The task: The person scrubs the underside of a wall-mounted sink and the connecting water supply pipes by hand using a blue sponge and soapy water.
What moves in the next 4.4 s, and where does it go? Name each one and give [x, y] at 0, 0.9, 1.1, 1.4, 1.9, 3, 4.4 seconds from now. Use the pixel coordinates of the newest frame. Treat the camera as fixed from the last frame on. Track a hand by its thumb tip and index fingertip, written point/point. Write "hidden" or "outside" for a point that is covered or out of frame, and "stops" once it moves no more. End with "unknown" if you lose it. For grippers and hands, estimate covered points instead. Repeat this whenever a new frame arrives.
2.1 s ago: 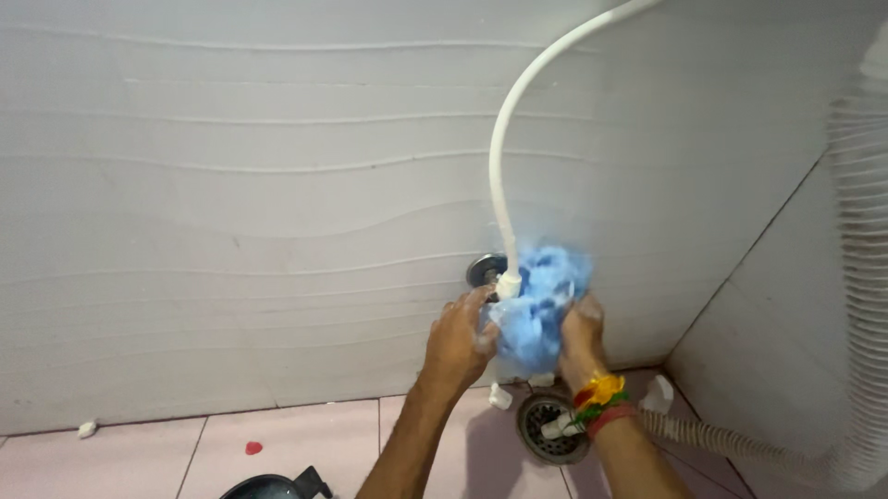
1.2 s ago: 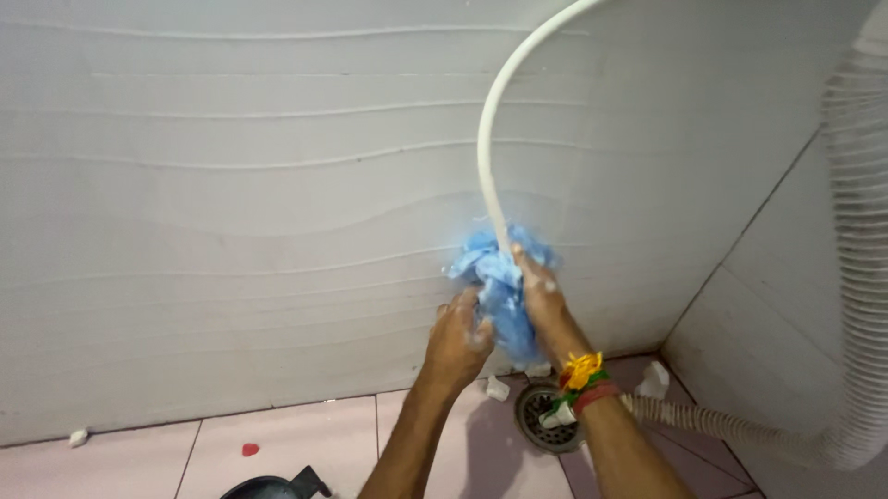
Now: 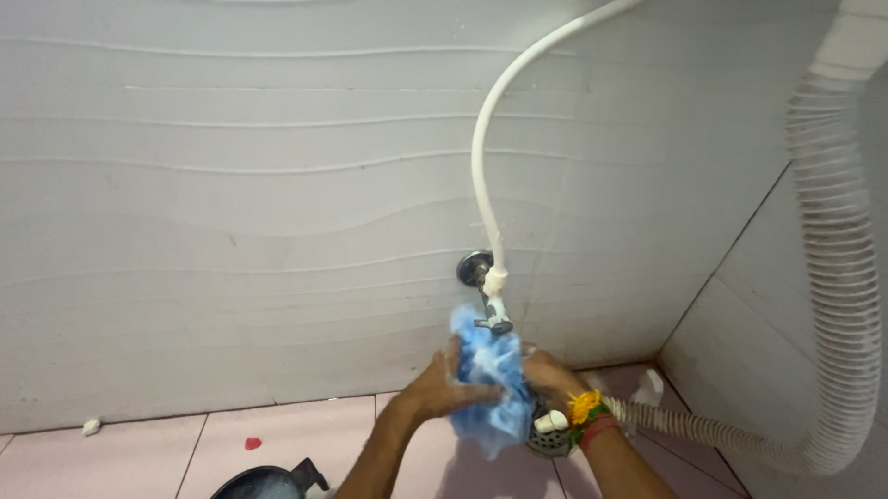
blue mesh bath sponge: [490, 378] [466, 308] [454, 272] [465, 281] [468, 265] [474, 256] [479, 234]
left hand: [501, 389]/[467, 332] [473, 303]/[467, 290] [456, 278]/[456, 280] [478, 294]/[479, 289] [473, 275]/[470, 266] [473, 266]/[468, 254] [501, 249]/[459, 226]
right hand: [495, 349]/[487, 357] [510, 284]/[505, 281] [506, 287]/[502, 281] [507, 285]/[501, 283] [504, 300]/[498, 283] [505, 290]/[498, 282] [509, 296]/[503, 287]

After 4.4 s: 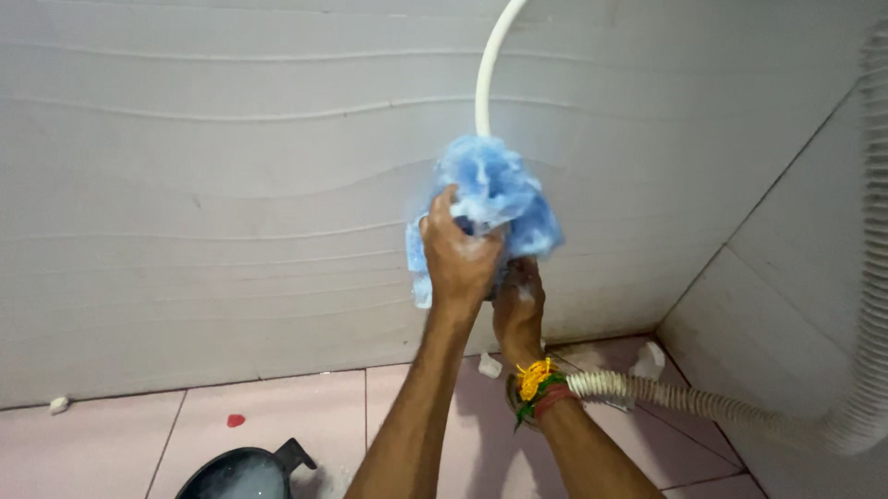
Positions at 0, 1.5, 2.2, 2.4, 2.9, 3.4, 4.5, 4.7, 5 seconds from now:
blue mesh bath sponge: [486, 202] [481, 234] [469, 229] [472, 234] [463, 240] [466, 214] [467, 213] [470, 231] [470, 252]
left hand: [512, 220]/[462, 192] [477, 249]/[472, 239] [515, 257]/[488, 225] [509, 253]/[484, 222] [489, 249]/[478, 236] [518, 216]/[495, 204] [517, 227]/[501, 210] [507, 246]/[497, 231] [497, 255]/[486, 233]
right hand: [515, 274]/[508, 264] [516, 269]/[512, 253] [489, 281]/[501, 262] [504, 271]/[504, 262] [510, 273]/[505, 272] [509, 263]/[504, 265] [493, 283]/[510, 279] [501, 281]/[508, 275] [505, 287]/[504, 286]

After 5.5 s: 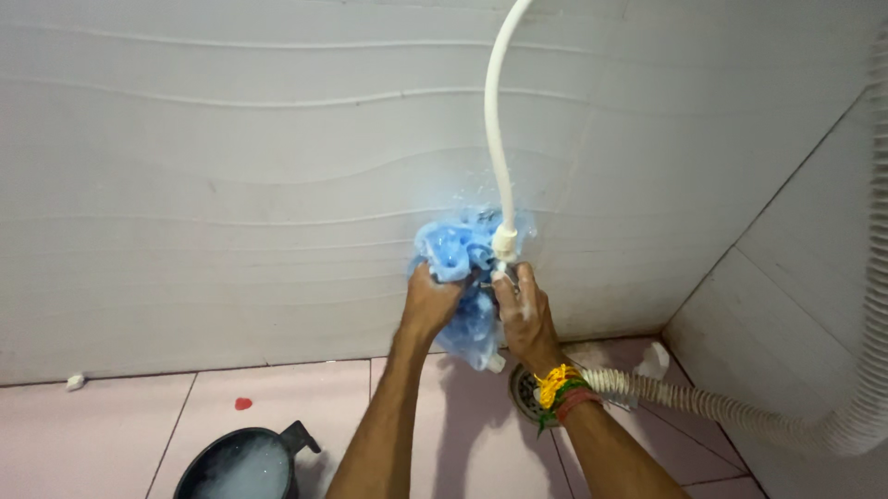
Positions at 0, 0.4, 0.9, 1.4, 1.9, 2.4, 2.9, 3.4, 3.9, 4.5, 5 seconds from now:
blue mesh bath sponge: [459, 270] [467, 237] [466, 253] [471, 248] [466, 287] [497, 299] [520, 243] [494, 327] [533, 253] [504, 292] [511, 256]
left hand: [484, 265]/[473, 248] [514, 246]/[487, 228] [488, 254]/[484, 244] [512, 256]/[489, 229] [477, 275]/[466, 268] [482, 291]/[484, 276] [503, 213]/[509, 219] [493, 228]/[497, 216] [480, 212]/[505, 222] [465, 204]/[490, 220] [472, 199]/[492, 236]
right hand: [505, 281]/[504, 276] [504, 283]/[502, 280] [496, 289]/[498, 280] [505, 282]/[506, 276] [559, 277]/[528, 283] [527, 275]/[512, 282] [524, 234]/[527, 222] [503, 292]/[489, 290] [557, 237]/[554, 196] [500, 257]/[510, 244] [491, 237]/[501, 215]

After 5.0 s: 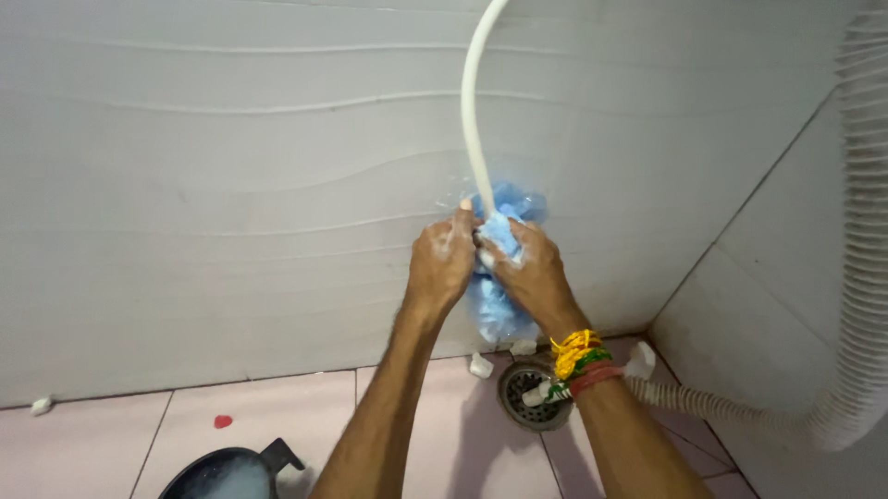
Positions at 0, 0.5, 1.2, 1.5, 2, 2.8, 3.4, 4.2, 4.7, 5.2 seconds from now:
blue mesh bath sponge: [502, 261] [501, 299] [503, 262] [494, 296] [486, 304] [479, 316] [473, 326] [460, 251] [431, 261] [478, 260]
left hand: [463, 204]/[483, 240] [466, 216]/[482, 236] [470, 215]/[487, 228] [470, 219]/[488, 229] [482, 223]/[494, 234] [482, 244]/[478, 237] [461, 325]/[454, 280] [475, 266]/[470, 244] [402, 244]/[394, 221] [480, 259]/[445, 221]
right hand: [482, 242]/[491, 221] [508, 268]/[501, 250] [516, 244]/[510, 225] [513, 258]/[510, 247] [515, 255]/[498, 258] [506, 287]/[492, 280] [485, 310]/[476, 300] [509, 272]/[496, 258] [502, 271]/[495, 257] [524, 286]/[506, 275]

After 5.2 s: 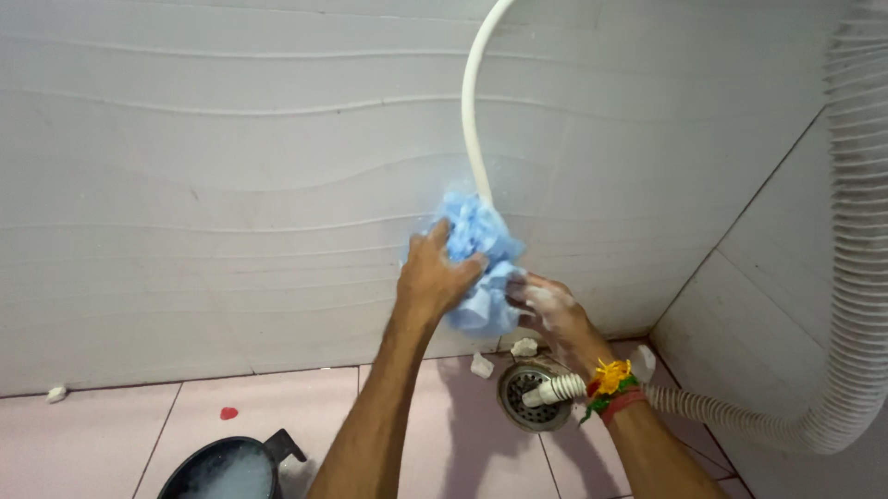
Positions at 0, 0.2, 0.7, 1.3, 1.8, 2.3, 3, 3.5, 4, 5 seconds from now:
blue mesh bath sponge: [477, 263] [463, 296] [473, 280] [480, 287] [484, 277] [472, 263] [476, 259] [468, 250] [470, 256] [482, 294]
left hand: [479, 262]/[445, 225] [453, 277]/[438, 249] [466, 272]/[445, 238] [476, 267]/[463, 241] [494, 265]/[459, 233] [484, 249]/[454, 221] [478, 254]/[482, 236] [480, 239]/[477, 230] [476, 247]/[468, 220] [459, 273]/[470, 257]
right hand: [523, 289]/[505, 279] [518, 283]/[498, 274] [505, 288]/[498, 279] [515, 279]/[504, 270] [519, 259]/[503, 272] [519, 255]/[506, 271] [509, 272]/[503, 272] [502, 273]/[496, 275] [510, 260]/[510, 287] [506, 266]/[496, 274]

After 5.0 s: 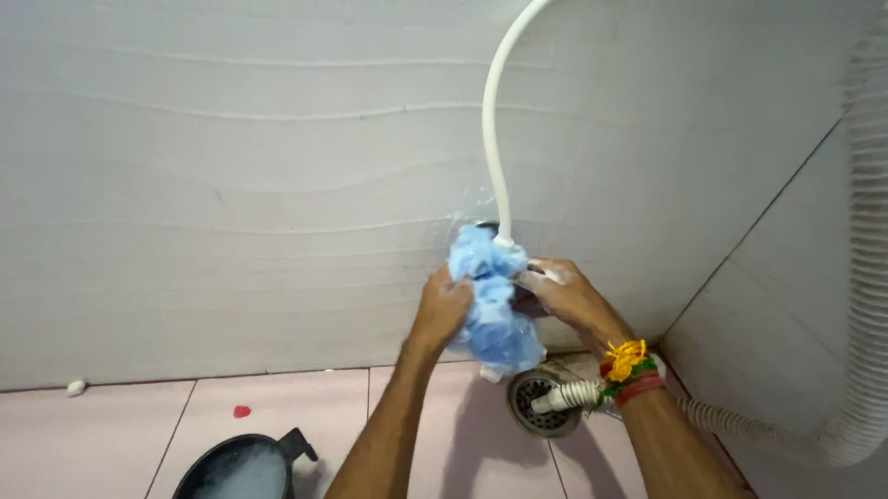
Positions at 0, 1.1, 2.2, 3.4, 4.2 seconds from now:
left hand: [468, 278]/[478, 262] [472, 257]/[483, 246] [476, 251]/[478, 237] [468, 274]/[475, 262] [475, 280]/[479, 271]
right hand: [515, 271]/[504, 280] [525, 310]/[511, 282] [526, 268]/[513, 270] [518, 245]/[515, 239] [529, 260]/[523, 250]

